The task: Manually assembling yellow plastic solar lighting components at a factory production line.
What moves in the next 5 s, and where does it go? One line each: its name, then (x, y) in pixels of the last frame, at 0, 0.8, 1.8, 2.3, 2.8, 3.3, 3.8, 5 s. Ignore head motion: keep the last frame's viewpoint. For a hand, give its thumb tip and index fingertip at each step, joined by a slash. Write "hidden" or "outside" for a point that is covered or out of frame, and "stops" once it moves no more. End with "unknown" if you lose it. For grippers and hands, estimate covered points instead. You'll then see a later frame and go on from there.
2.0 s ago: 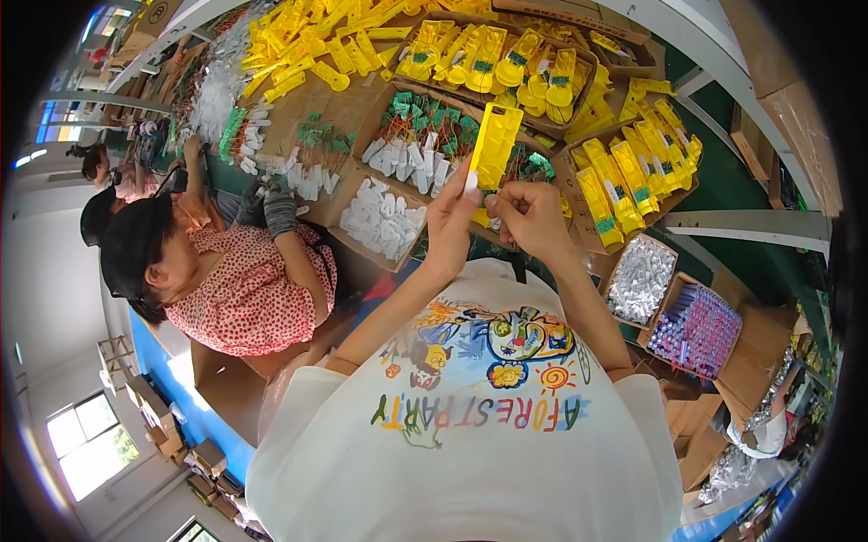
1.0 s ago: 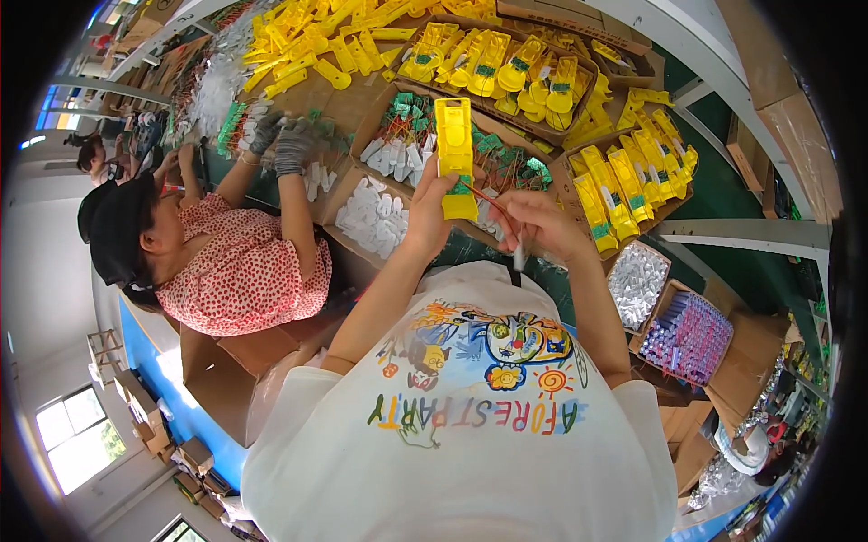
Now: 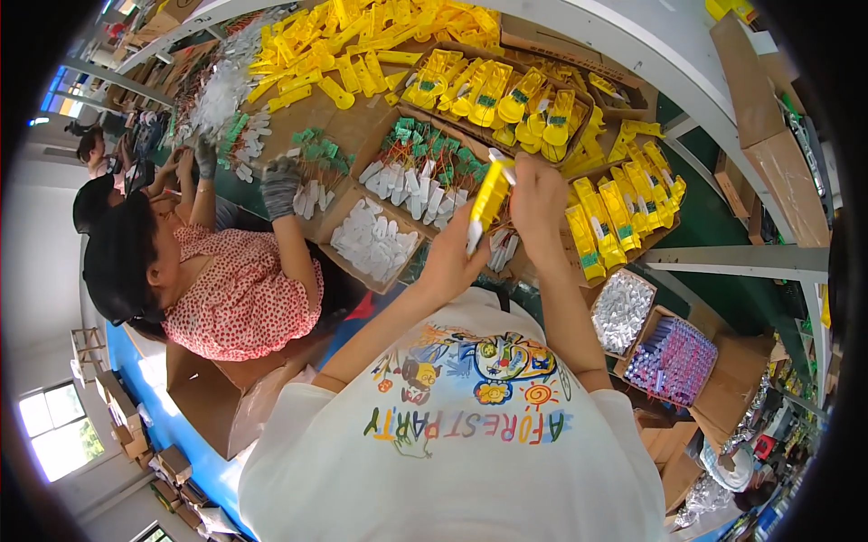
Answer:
yellow plastic housing: hidden hidden (303, 170) (339, 209) (397, 257) (469, 277) (455, 220) (415, 182)
small white plastic cover: hidden hidden hidden hidden (466, 208) (497, 229) (463, 234) (418, 212)
left hand: (489, 239)/(478, 199) (449, 132)/(447, 115) (294, 191)/(303, 183) (300, 233)/(329, 229) (391, 227)/(393, 201) (465, 309)/(466, 260) (447, 213)/(474, 207) (440, 210)/(431, 199)
right hand: (521, 153)/(516, 180) (581, 104)/(592, 95) (404, 235)/(402, 234) (392, 230)/(390, 226) (454, 213)/(456, 206) (491, 226)/(495, 226) (465, 236)/(471, 249) (510, 177)/(507, 180)

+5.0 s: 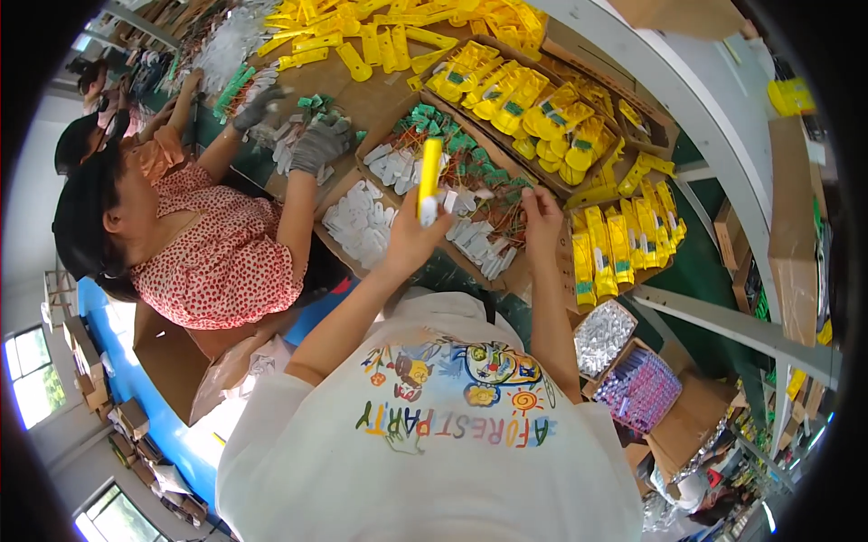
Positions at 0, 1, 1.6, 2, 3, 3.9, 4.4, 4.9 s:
yellow plastic housing: (430, 179) (457, 136) (490, 203) (483, 204) (470, 182) (516, 201) stops
small white plastic cover: (427, 210) (456, 175) (474, 239) (470, 248) (471, 230) (488, 223) (491, 228) hidden
green circuit board with wired white piece: hidden (534, 182) (543, 176) (497, 220) (521, 231) (503, 242) (496, 249) (503, 246)
left hand: (451, 213)/(443, 199) (502, 195)/(481, 167) (493, 238)/(475, 202) (502, 248)/(490, 211) (510, 228)/(497, 195) (485, 209)/(521, 193) (491, 226)/(500, 198) (502, 234)/(521, 206)
right hand: (525, 190)/(521, 192) (540, 193)/(520, 198) (552, 187)/(534, 188) (513, 186)/(496, 188) (534, 236)/(522, 243) (509, 251)/(517, 262) (503, 250)/(500, 266) (505, 251)/(506, 239)

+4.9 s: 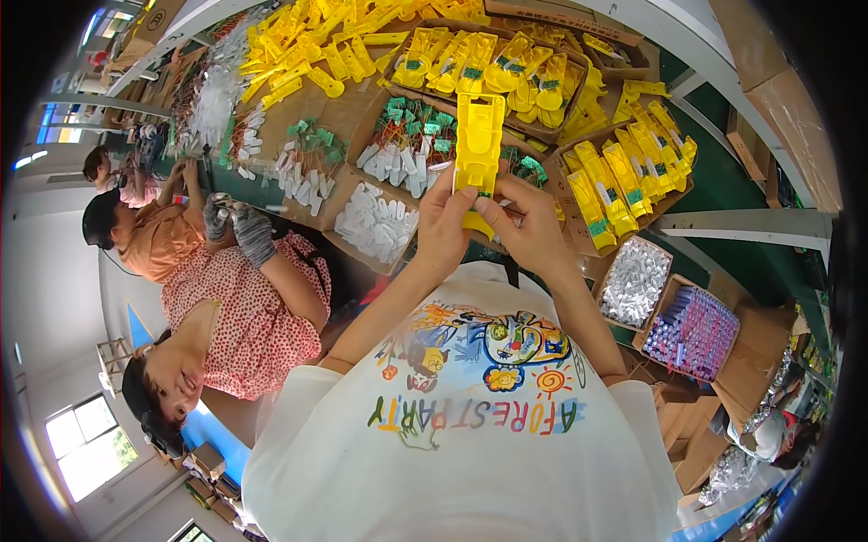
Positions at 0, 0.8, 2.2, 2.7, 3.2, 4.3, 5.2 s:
yellow plastic housing: (477, 157) (456, 163) (499, 207) (509, 237) (479, 201) (467, 178) hidden
small white plastic cover: hidden hidden (479, 234) (513, 254) (473, 216) hidden hidden
green circuit board with wired white piece: (477, 198) (457, 185) hidden hidden hidden (461, 198) hidden
left hand: (472, 186)/(486, 155) (437, 168)/(469, 156) (489, 241)/(498, 205) (518, 267)/(518, 243) (475, 197)/(498, 210) (443, 186)/(471, 176) (368, 72)/(348, 78)
right hand: (479, 202)/(480, 191) (521, 212)/(503, 195) (523, 130)/(490, 149) (515, 146)/(473, 187) (534, 161)/(518, 161) (472, 196)/(480, 190) (496, 130)/(502, 130)

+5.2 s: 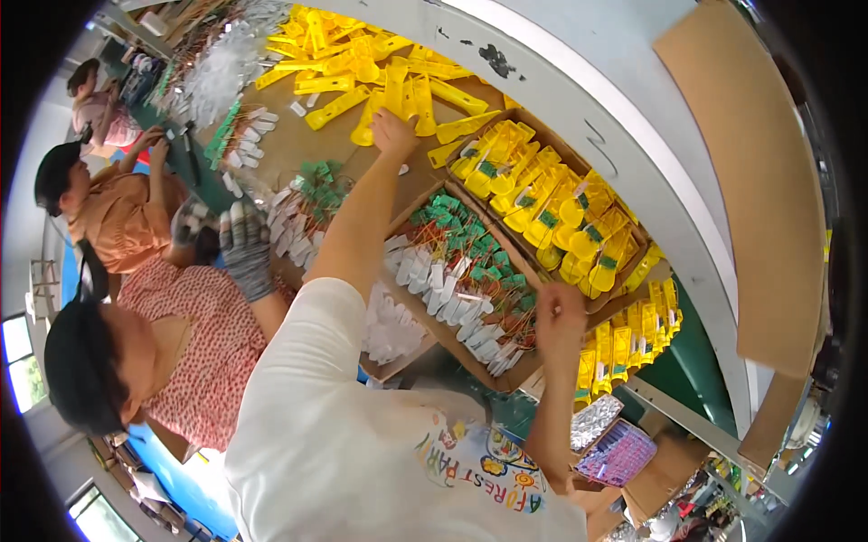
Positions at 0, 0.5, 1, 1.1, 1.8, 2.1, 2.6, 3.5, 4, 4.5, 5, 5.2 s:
yellow plastic housing: (395, 95) (397, 132) (433, 334) (433, 352) (370, 365) (436, 342) (478, 345) (529, 336) (510, 369) (508, 351) (494, 341) (490, 346)
small white plastic cover: hidden hidden hidden hidden (395, 295) (451, 353) (476, 363) (492, 362) (490, 394) (488, 376) (478, 362) (478, 368)
green circuit board with wired white piece: hidden hidden hidden hidden hidden hidden hidden (516, 370) (534, 381) (530, 375) (519, 361) (520, 371)
left hand: (411, 116)/(385, 113) (390, 158)/(374, 153) (413, 334)/(406, 302) (423, 344)/(409, 308) (374, 354)/(374, 353) (438, 340)/(448, 332) (474, 336)/(487, 350) (509, 366)/(508, 340) (525, 387)/(520, 363) (519, 383)/(511, 355) (516, 375)/(504, 344) (514, 375)/(503, 342)
right hand: (546, 292)/(550, 290) (488, 307)/(490, 303) (466, 350)/(485, 318) (448, 368)/(459, 338) (398, 313)/(394, 305) (446, 362)/(448, 355) (480, 357)/(479, 363) (524, 374)/(528, 370) (534, 384)/(535, 358) (536, 376)/(535, 359) (522, 370)/(516, 373) (519, 379)/(510, 384)

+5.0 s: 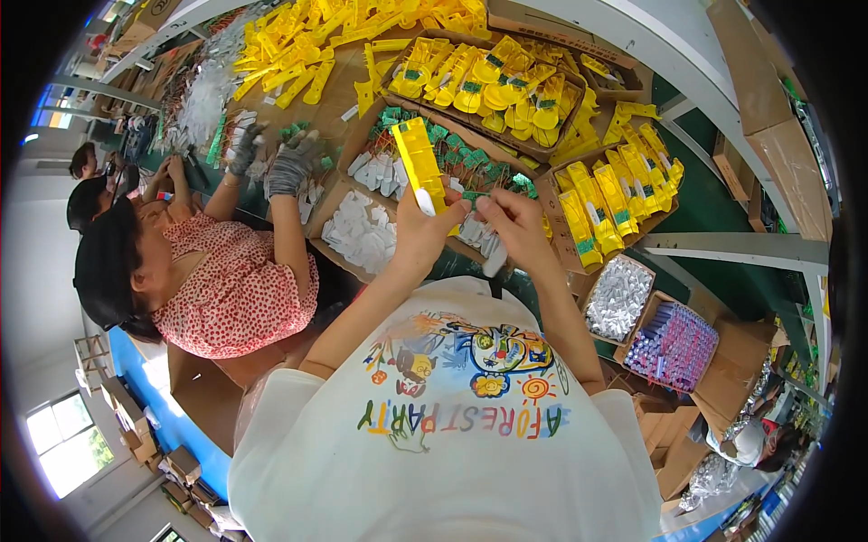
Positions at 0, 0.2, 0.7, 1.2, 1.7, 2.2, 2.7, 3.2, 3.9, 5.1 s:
yellow plastic housing: (420, 165) (418, 170) (404, 174) (452, 186) (468, 182) (477, 179) (473, 182) (426, 181) (467, 197) hidden
small white plastic cover: (425, 202) (426, 207) (422, 213) (436, 199) (445, 199) (456, 201) (442, 204) (450, 214) (460, 227) hidden
green circuit board with wired white piece: (472, 198) (474, 206) (477, 206) (470, 210) (458, 218) (466, 220) (461, 218) (430, 207) hidden hidden
yellow plastic housing: (365, 96) (365, 96) (365, 96) (365, 96) (365, 96) (365, 96) (365, 96) (365, 96) (365, 96) (334, 92)
left hand: (468, 207)/(447, 181) (465, 207)/(442, 177) (463, 207)/(435, 182) (426, 185)/(461, 179) (444, 195)/(476, 181) (449, 206)/(458, 179) (454, 210)/(465, 187) (424, 194)/(427, 176) (476, 234)/(464, 206) (327, 92)/(327, 90)
right hand: (481, 210)/(479, 217) (477, 215)/(476, 230) (476, 215)/(478, 228) (478, 214)/(490, 230) (466, 223)/(479, 235) (472, 221)/(480, 244) (462, 223)/(464, 218) (526, 215)/(501, 197) (478, 160)/(480, 137) (421, 101)/(419, 99)

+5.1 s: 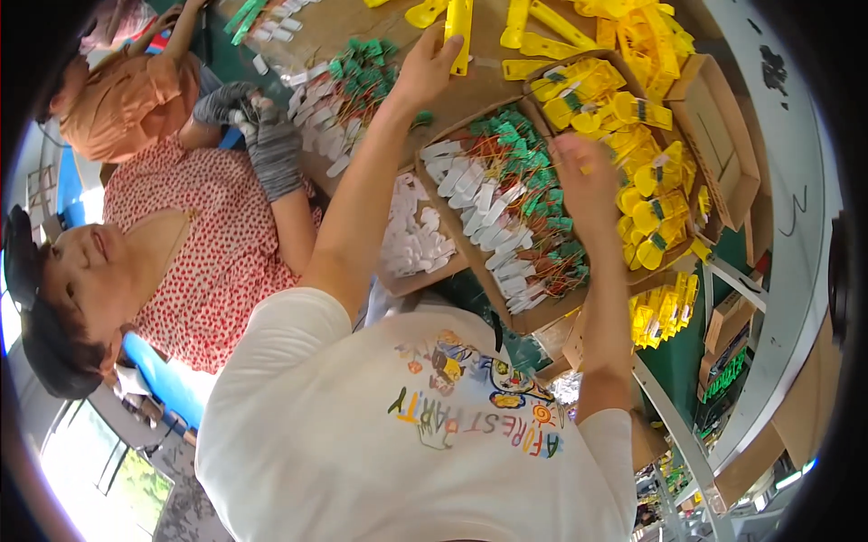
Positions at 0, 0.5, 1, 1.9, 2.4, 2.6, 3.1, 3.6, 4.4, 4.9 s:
yellow plastic housing: (458, 33) (423, 282) (472, 369) (528, 357) (525, 306) (493, 279) (487, 280) (524, 208) (573, 361) (578, 392)
small white plastic cover: hidden hidden (522, 309) (511, 297) (504, 290) (471, 261) (463, 259) (505, 195) (531, 321) (537, 337)
green circuit board with wired white piece: hidden hidden hidden hidden hidden hidden hidden (538, 165) (561, 342) (560, 351)
left hand: (460, 39)/(453, 26) (382, 243)/(374, 193) (475, 294)/(488, 298) (513, 309)/(519, 317) (502, 276)/(512, 262) (465, 243)/(493, 245) (470, 246)/(488, 241) (528, 211)/(518, 194) (558, 342)/(562, 309) (560, 350)/(568, 320)
right hand: (567, 151)/(564, 142) (426, 213)/(422, 198) (521, 323)/(525, 316) (504, 323)/(505, 326) (502, 294)/(499, 305) (517, 232)/(515, 241) (564, 218)/(570, 211) (560, 163)/(549, 163) (565, 354)/(573, 344) (563, 360)/(549, 353)

